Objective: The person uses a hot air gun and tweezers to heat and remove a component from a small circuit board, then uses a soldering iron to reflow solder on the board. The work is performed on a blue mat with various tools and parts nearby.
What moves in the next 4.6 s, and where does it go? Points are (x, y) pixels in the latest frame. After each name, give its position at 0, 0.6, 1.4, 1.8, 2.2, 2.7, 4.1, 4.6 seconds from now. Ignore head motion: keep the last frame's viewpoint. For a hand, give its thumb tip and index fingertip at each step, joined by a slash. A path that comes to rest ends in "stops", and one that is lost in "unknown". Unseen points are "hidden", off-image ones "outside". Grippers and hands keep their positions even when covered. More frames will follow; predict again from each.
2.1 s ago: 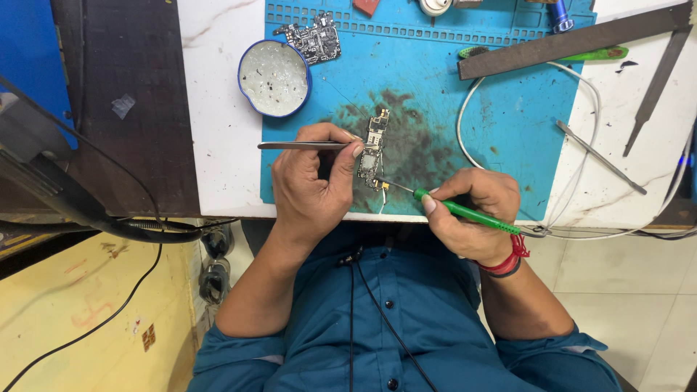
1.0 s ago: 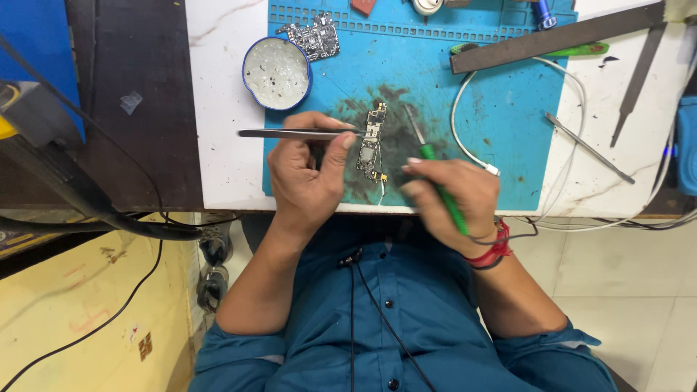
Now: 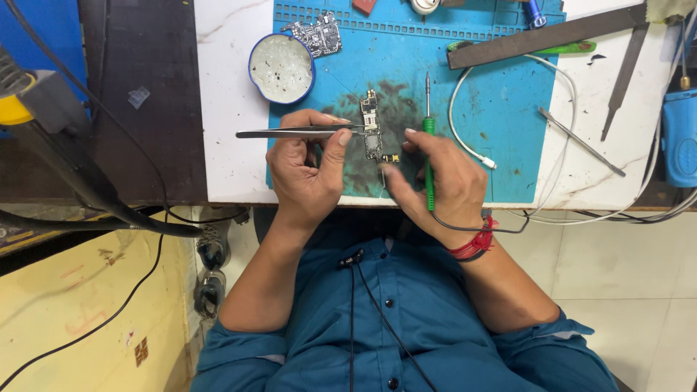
metal tweezers: (297, 133) (322, 133) stops
green soldering iron: (429, 150) (450, 148) (447, 184) stops
left hand: (345, 129)/(330, 121) (363, 132)/(354, 128) (365, 125)/(354, 124) stops
right hand: (394, 166)/(409, 134) (435, 152)/(449, 131) (429, 171)/(441, 169) stops

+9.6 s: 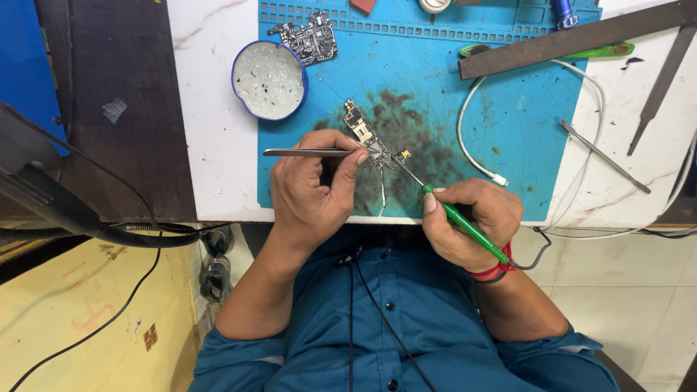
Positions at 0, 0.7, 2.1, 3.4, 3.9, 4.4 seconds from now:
metal tweezers: (316, 152) (316, 152) (301, 153) (324, 161) stops
green soldering iron: (450, 210) (448, 208) (423, 186) (455, 197) stops
long narrow circuit board: (367, 136) (367, 136) (405, 129) stops
left hand: (363, 147)/(353, 148) (363, 147)/(352, 148) (352, 148)/(339, 140) (368, 155)/(354, 147) stops
right hand: (430, 194)/(442, 195) (426, 192)/(439, 191) (399, 174)/(404, 154) (435, 185)/(446, 181) stops

